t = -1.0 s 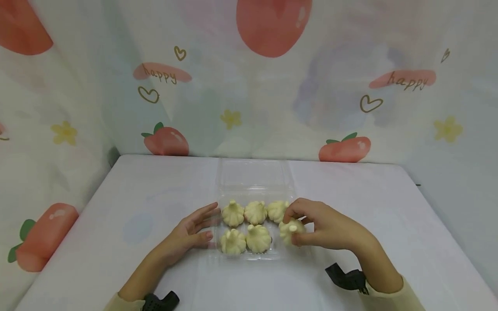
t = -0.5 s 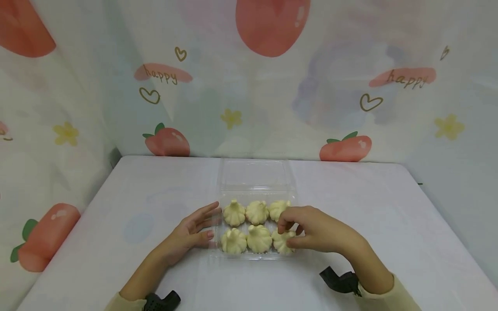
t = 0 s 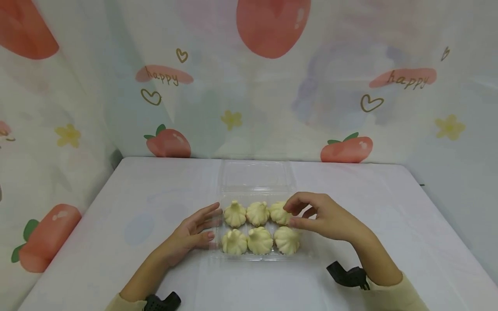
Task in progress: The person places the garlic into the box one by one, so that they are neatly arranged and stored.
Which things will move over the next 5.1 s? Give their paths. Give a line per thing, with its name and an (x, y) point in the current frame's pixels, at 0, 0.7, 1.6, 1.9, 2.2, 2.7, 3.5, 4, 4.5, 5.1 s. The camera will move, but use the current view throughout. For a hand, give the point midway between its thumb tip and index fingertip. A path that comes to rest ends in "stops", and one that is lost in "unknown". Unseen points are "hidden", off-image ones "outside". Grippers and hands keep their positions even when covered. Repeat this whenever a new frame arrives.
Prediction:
clear plastic clamshell box: (258, 217) (258, 217) (261, 209) (267, 204) (270, 209) (271, 220) (269, 223) stops
right hand: (296, 217) (312, 165) (302, 172) (310, 174) (317, 183) (326, 192) (322, 204) (322, 207) (322, 208) (331, 252)

